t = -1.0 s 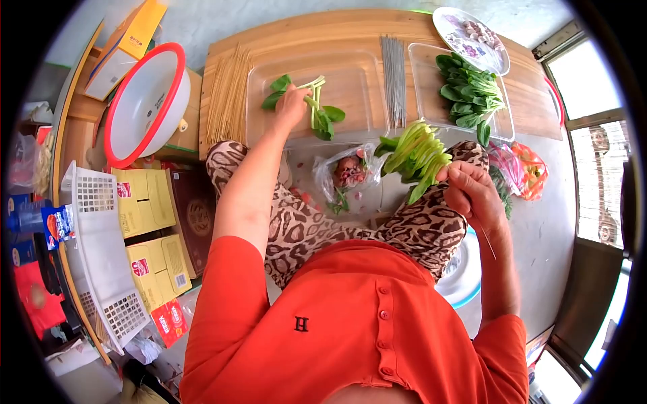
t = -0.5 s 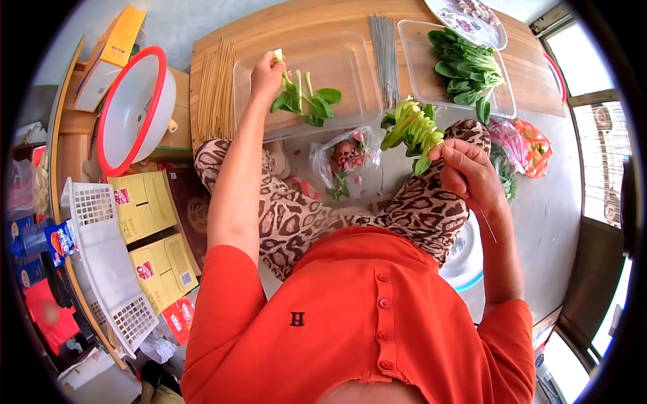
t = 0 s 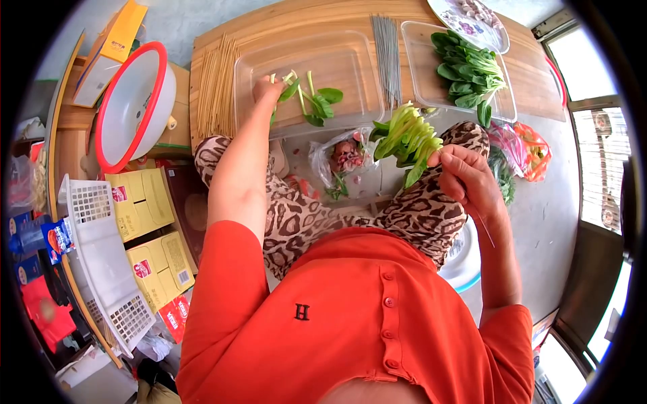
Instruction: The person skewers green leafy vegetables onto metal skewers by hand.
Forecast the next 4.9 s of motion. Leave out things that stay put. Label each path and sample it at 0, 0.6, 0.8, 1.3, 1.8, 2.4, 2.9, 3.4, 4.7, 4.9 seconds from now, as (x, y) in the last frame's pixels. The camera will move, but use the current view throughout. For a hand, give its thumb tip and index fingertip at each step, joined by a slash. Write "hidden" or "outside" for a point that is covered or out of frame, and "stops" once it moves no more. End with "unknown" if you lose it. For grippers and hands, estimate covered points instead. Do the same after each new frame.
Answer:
metal skewer threaded with leafy greens: (408, 139) (408, 139) (412, 137) (414, 140) (432, 141) (424, 140) (428, 135) (413, 131) (593, 186) (596, 242)
small bunch of leafy green stalks: (283, 89) (271, 73) (275, 72) (275, 76) (347, 93) (286, 94) (300, 83) (311, 88) (227, 91) (248, 105)
left hand: (283, 83)/(277, 83) (256, 48)/(262, 47) (267, 46)/(273, 45) (297, 54)/(290, 57) (365, 94)/(367, 90) (303, 83)/(288, 87) (310, 74)/(302, 71) (320, 78)/(310, 73) (200, 31)/(197, 26) (225, 46)/(218, 33)
right hand: (446, 153)/(431, 163) (446, 151)/(435, 162) (444, 152)/(433, 163) (450, 153)/(436, 162) (466, 157)/(453, 166) (458, 155)/(447, 165) (459, 152)/(445, 161) (450, 147)/(437, 158) (609, 201)/(575, 195) (602, 256)/(553, 259)

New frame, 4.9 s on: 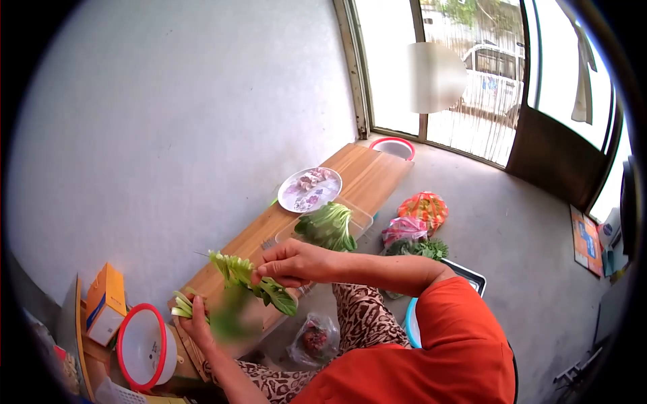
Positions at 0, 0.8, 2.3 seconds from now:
metal skewer threaded with leafy greens: (246, 276) (245, 314) (248, 310)
small bunch of leafy green stalks: (210, 315) (225, 322) (230, 327)
left hand: (194, 297)/(190, 293) (222, 306)/(218, 304) (221, 308)/(223, 306)
right hand: (260, 270)/(258, 286) (260, 309)/(261, 319) (265, 305)/(265, 315)

